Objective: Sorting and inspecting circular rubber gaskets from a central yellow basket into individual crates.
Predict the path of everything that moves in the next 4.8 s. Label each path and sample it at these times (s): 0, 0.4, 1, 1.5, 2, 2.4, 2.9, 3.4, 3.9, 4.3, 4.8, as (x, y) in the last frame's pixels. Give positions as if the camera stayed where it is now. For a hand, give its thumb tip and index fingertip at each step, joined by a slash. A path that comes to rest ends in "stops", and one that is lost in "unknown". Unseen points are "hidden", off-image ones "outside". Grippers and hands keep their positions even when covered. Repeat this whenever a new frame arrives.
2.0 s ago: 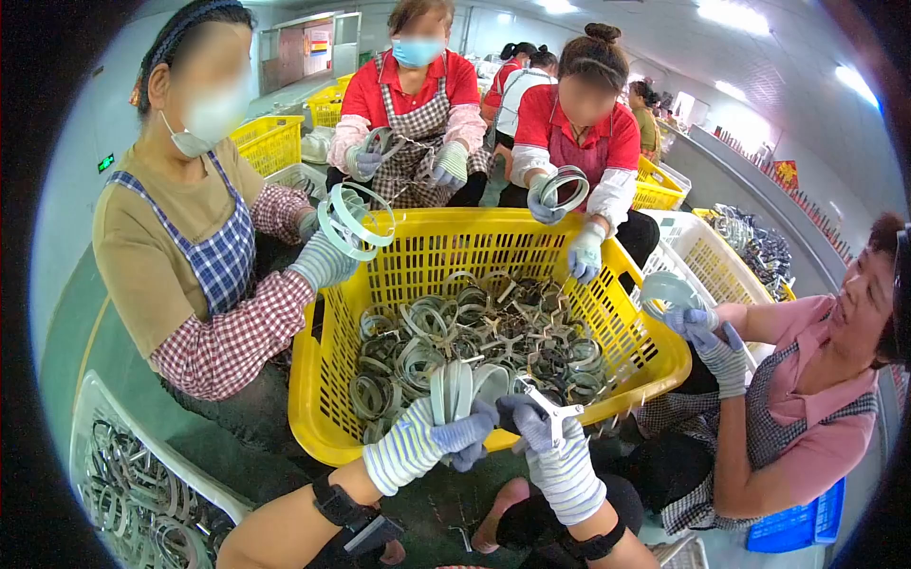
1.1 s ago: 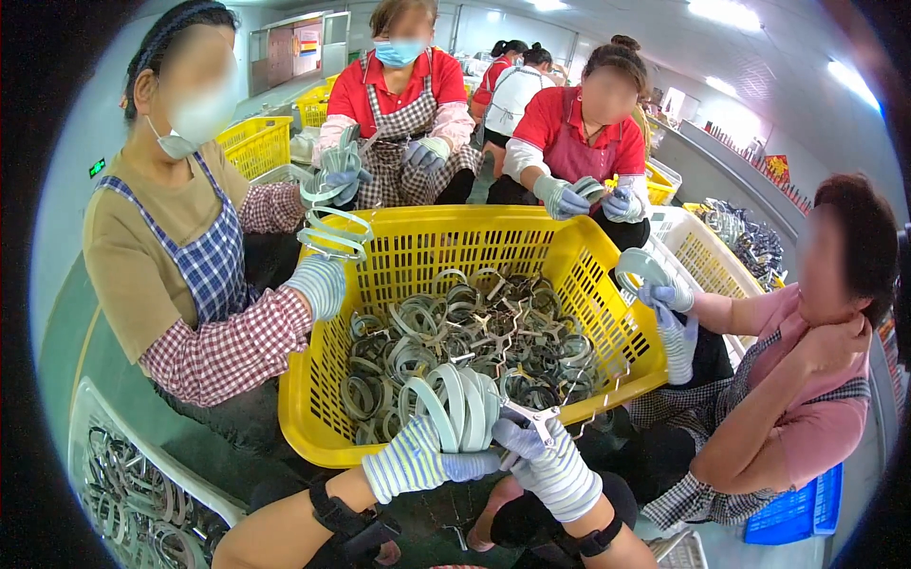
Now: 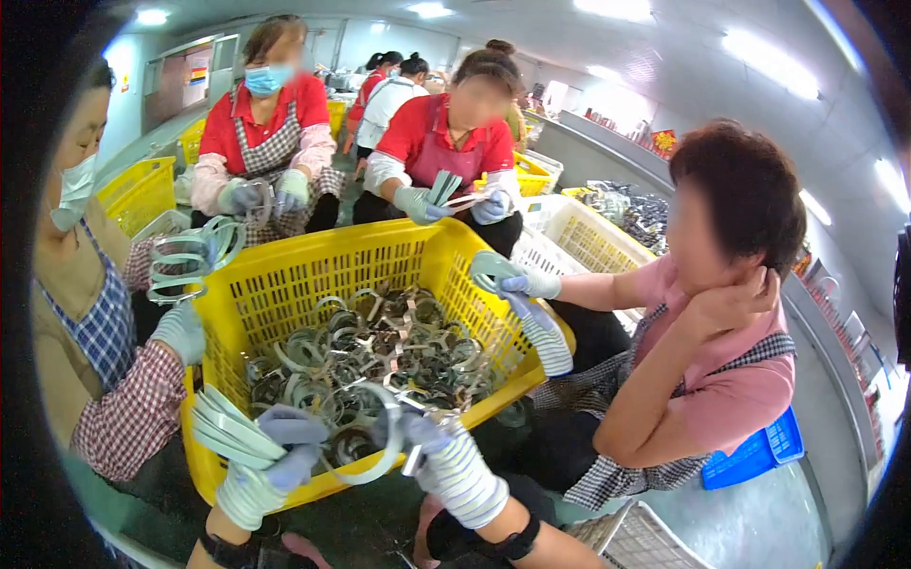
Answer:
stack of pale green rings: (236, 428) (264, 448) (227, 433) (234, 426) (232, 435) (208, 421) (214, 407) (229, 425) (230, 427) (241, 441) (246, 451)
three-pronged wavy metal holder: (424, 413) (450, 406) (381, 426) (388, 419) (383, 419) (412, 413) (382, 439) (402, 423) (382, 446) (381, 439) (370, 448)
pale green ring: (363, 431) (366, 421) (278, 373) (281, 375) (265, 377) (258, 386) (300, 416) (326, 397) (329, 391) (371, 386) (352, 406)
left hand: (317, 453)/(319, 440) (347, 479)/(346, 462) (294, 431)/(301, 428) (284, 409)/(295, 413) (277, 412)/(286, 416) (237, 389)/(264, 413) (284, 436)/(289, 450) (318, 469)/(314, 406) (310, 449)/(294, 391) (322, 454)/(299, 388) (347, 470)/(320, 423)
right hand: (409, 420)/(395, 417) (427, 412)/(413, 414) (388, 431)/(389, 447) (379, 433)/(381, 430) (407, 415)/(387, 442) (412, 430)/(401, 420) (397, 465)/(389, 443) (410, 434)/(410, 410) (379, 455)/(376, 476) (395, 434)/(388, 445) (392, 446)/(365, 479)

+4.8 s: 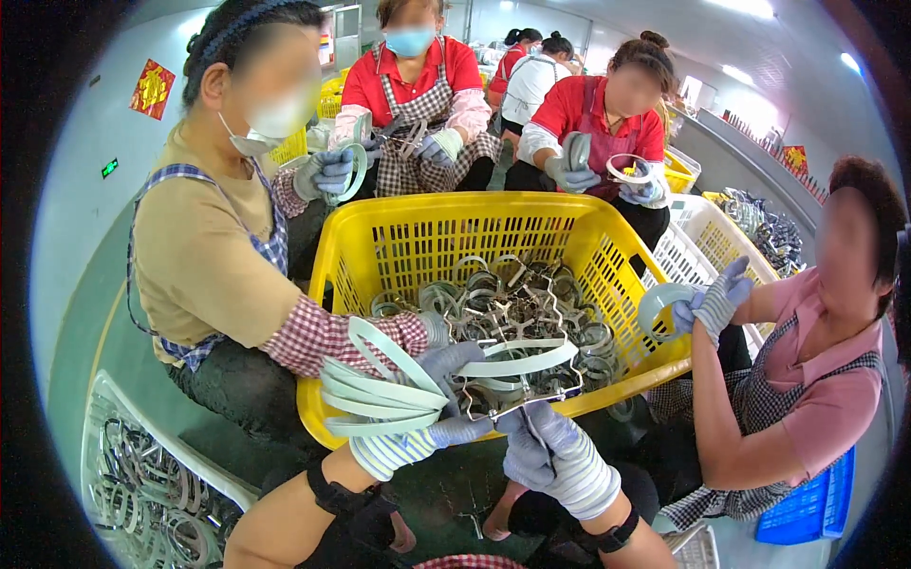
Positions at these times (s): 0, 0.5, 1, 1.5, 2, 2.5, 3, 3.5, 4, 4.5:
stack of pale green rings: (382, 384) (377, 381) (372, 385) (382, 368) (379, 376) (437, 417) (356, 402) (329, 360) (339, 376) (366, 407)
three-pronged wavy metal holder: (524, 403) (540, 386) (522, 398) (540, 385) (529, 389) (555, 433) (589, 391) (519, 401) (541, 389) (541, 389)
pale green ring: (515, 357) (540, 355) (520, 371) (534, 361) (524, 370) (560, 427) (600, 376) (508, 401) (536, 383) (540, 380)
pale green ring: hidden hidden hidden hidden hidden (485, 401) (463, 350) (451, 339) (470, 336) (494, 347)
left hand: (489, 421)/(471, 369) (477, 405)/(450, 327) (479, 421)/(465, 370) (474, 392)/(459, 340) (481, 397)/(475, 366) (505, 479)/(506, 450) (459, 421)/(460, 403) (424, 353)/(430, 344) (436, 390)/(440, 360) (464, 425)/(482, 377)
right hand: (549, 404)/(507, 433) (552, 392)/(524, 407) (545, 401)/(502, 424) (560, 397)/(513, 412) (552, 399)/(510, 421) (510, 449)/(508, 427) (567, 390)/(547, 403) (527, 422)/(529, 398) (546, 409)/(547, 386) (547, 405)/(550, 387)

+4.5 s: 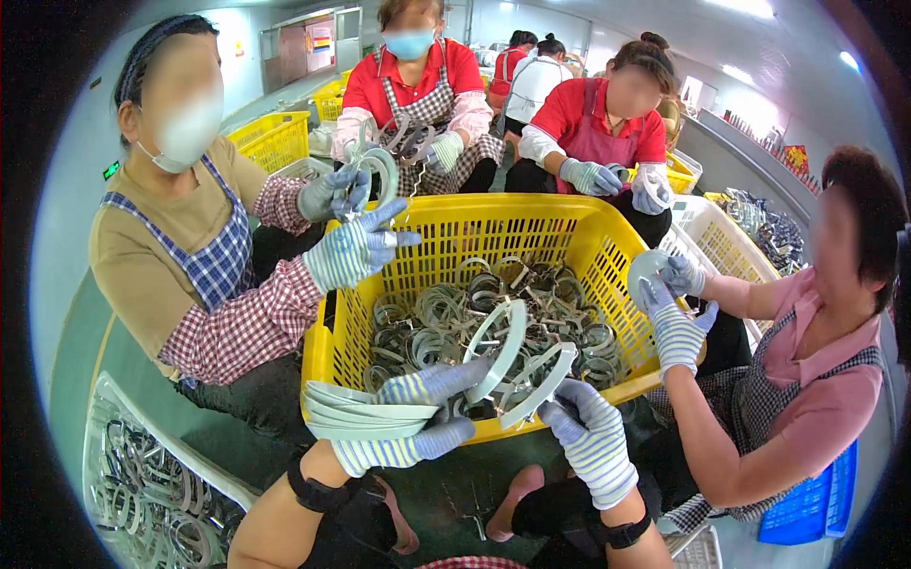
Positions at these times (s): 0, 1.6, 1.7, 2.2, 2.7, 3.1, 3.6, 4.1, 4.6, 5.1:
stack of pale green rings: (367, 411) (369, 421) (368, 423) (423, 430) (454, 454) (444, 420) (378, 424) (349, 389) (330, 386) (323, 386)
three-pronged wavy metal holder: (541, 393) (534, 395) (533, 395) (562, 435) (547, 438) (576, 416) (603, 401) (599, 406) (523, 407) (524, 406)
pale green ring: (539, 384) (531, 385) (530, 385) (566, 430) (552, 431) (591, 402) (620, 388) (599, 408) (520, 404) (523, 399)
pale green ring: (494, 351) (516, 348) (516, 349) (597, 404) (568, 397) (617, 372) (644, 367) (617, 375) (488, 386) (494, 381)
pale green ring: hidden hidden hidden hidden hidden (500, 418) (524, 381) (448, 328) (450, 339) (439, 330)
left hand: (464, 429)/(482, 382) (469, 403)/(471, 351) (468, 403)/(472, 353) (498, 488)/(517, 466) (506, 532)/(500, 509) (518, 476)/(529, 448) (485, 421)/(502, 385) (439, 389)/(443, 379) (421, 379)/(436, 363) (416, 365)/(426, 362)
right hand: (547, 408)/(549, 391) (558, 399)/(528, 418) (557, 399)/(528, 419) (518, 443)/(499, 425) (504, 468)/(495, 446) (548, 412)/(536, 397) (582, 391)/(572, 384) (554, 419)/(551, 401) (524, 431)/(524, 403) (529, 427)/(528, 399)

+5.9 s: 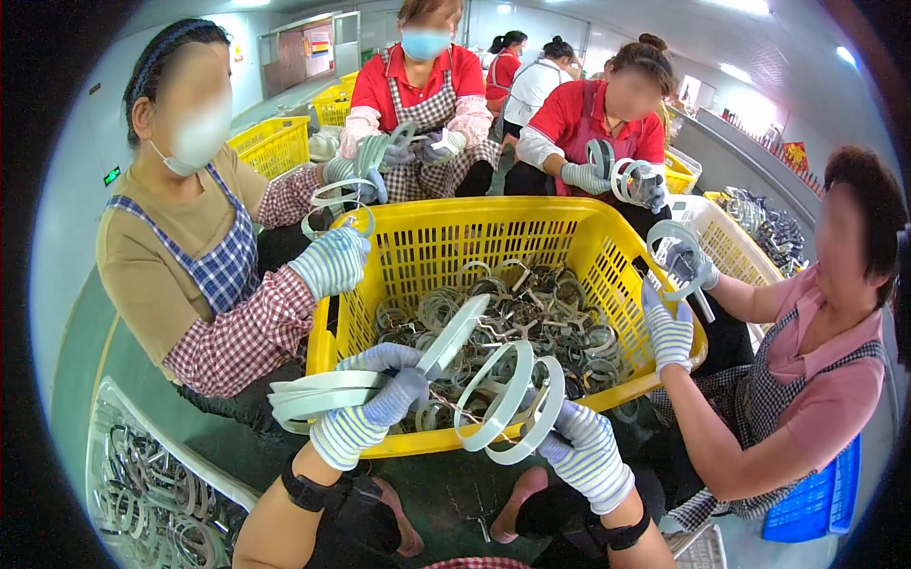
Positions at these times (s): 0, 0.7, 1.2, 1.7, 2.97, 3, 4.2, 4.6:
stack of pale green rings: (327, 397) (331, 412) (334, 405) (334, 423) (427, 444) (393, 463) hidden hidden
three-pronged wavy metal holder: (527, 414) (540, 410) (550, 408) (540, 412) (548, 367) (515, 368) hidden hidden
pale green ring: (525, 410) (538, 405) (550, 404) (538, 406) (547, 358) (512, 350) hidden hidden
pale green ring: (494, 394) (512, 384) (525, 376) (515, 375) (557, 313) (513, 303) outside hidden
pale green ring: (453, 337) (481, 351) (494, 349) (491, 346) (566, 267) (514, 250) outside hidden
left hand: (424, 373)/(427, 372) (439, 397)/(442, 368) (436, 401)/(444, 373) (439, 394)/(449, 366) (499, 456)/(486, 416) (463, 471)/(448, 429) unknown
right hand: (533, 434)/(529, 406) (543, 427)/(534, 412) (551, 421)/(539, 409) (544, 422)/(531, 417) (529, 425)/(521, 400) (529, 420)/(517, 396) (560, 405)/(520, 385) (556, 420)/(520, 399)

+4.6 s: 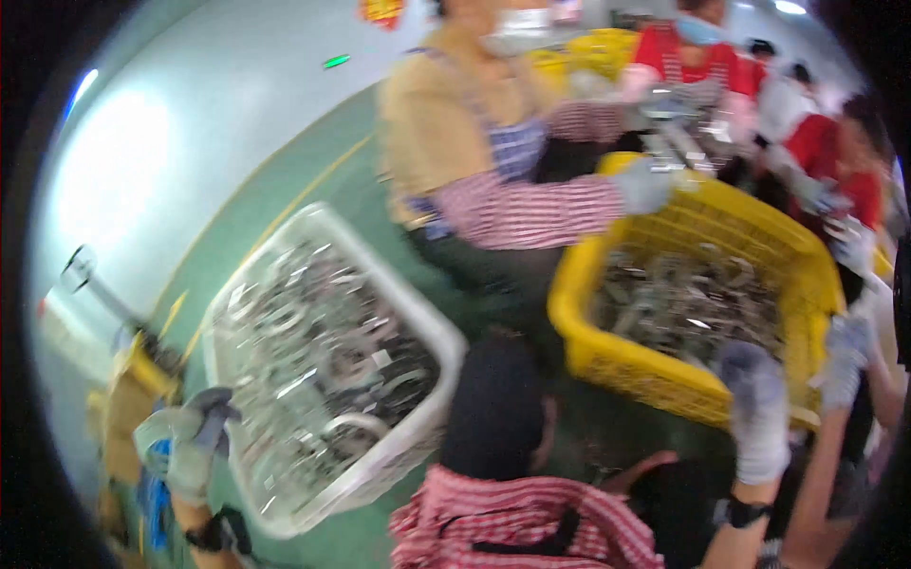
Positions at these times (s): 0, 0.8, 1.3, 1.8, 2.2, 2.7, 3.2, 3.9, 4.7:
stack of pale green rings: (171, 434) (674, 242) (684, 286) (668, 260) (683, 229) (679, 312) (670, 273) (689, 303) (713, 349)
three-pronged wavy metal holder: hidden hidden (727, 318) (701, 312) (750, 272) (762, 353) (754, 363) (788, 379) (767, 393)
left hand: (223, 417)/(232, 405) (724, 275)/(729, 277) (706, 320)/(697, 326) (678, 297)/(677, 294) (729, 263)/(730, 264) (742, 337)/(766, 323) (732, 290)/(731, 298) (740, 346)/(740, 358) (736, 411)/(744, 406)
right hand: (767, 373)/(744, 351) (824, 365)/(804, 355) (822, 373)/(808, 364) (829, 370)/(814, 360) (804, 360)/(783, 347) (745, 368)/(742, 352) (757, 371)/(773, 350) (775, 377)/(781, 370) (744, 385)/(733, 379)

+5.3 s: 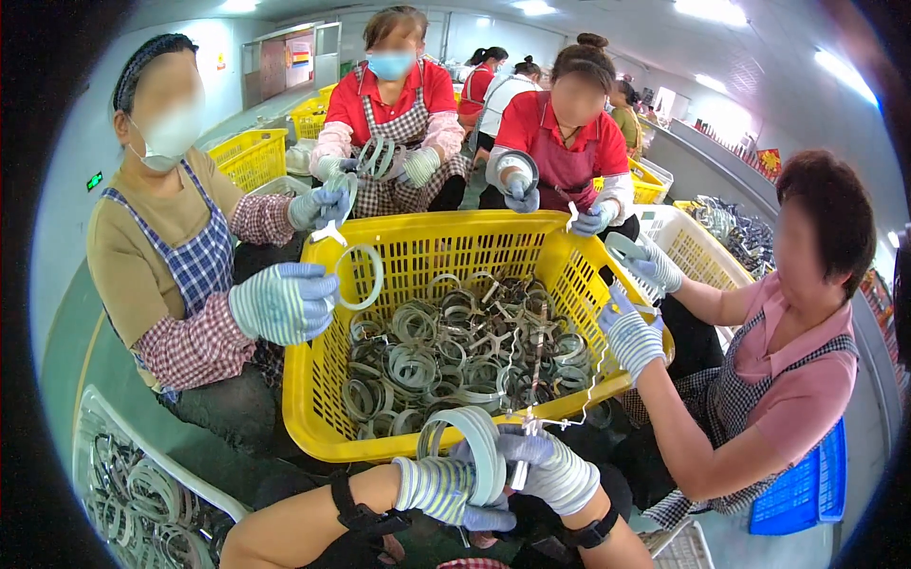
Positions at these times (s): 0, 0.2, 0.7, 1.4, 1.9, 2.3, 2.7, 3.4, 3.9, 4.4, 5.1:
stack of pale green rings: (461, 448) (473, 438) (467, 437) (444, 417) (404, 392) (390, 392) (357, 363) (336, 365) (310, 340) (331, 361) (345, 382)
three-pronged wavy metal holder: (531, 424) (544, 415) (557, 412) (572, 415) (567, 419) (577, 409) (528, 436) (533, 393) (495, 419) (520, 400) (495, 411)
pale green ring: hidden hidden (506, 439) (508, 420) (489, 401) (504, 404) (418, 328) (385, 308) (404, 359) (450, 354) (469, 357)
left hand: (501, 524)/(490, 516) (513, 506)/(519, 483) (514, 496)/(523, 456) (503, 457)/(510, 462) (463, 389)/(476, 379) (455, 436)/(468, 419) (424, 366)/(432, 365) (406, 348)/(415, 346) (371, 355)/(388, 368) (412, 415)/(418, 383) (429, 393)/(421, 353)
right hand: (498, 448)/(464, 438) (524, 431)/(484, 423) (546, 423)/(510, 430) (538, 409)/(509, 405) (525, 418)/(512, 409) (550, 409)/(531, 399) (502, 454)/(484, 467) (524, 407)/(523, 408) (501, 432)/(494, 404) (533, 405)/(534, 379) (517, 413)/(493, 433)

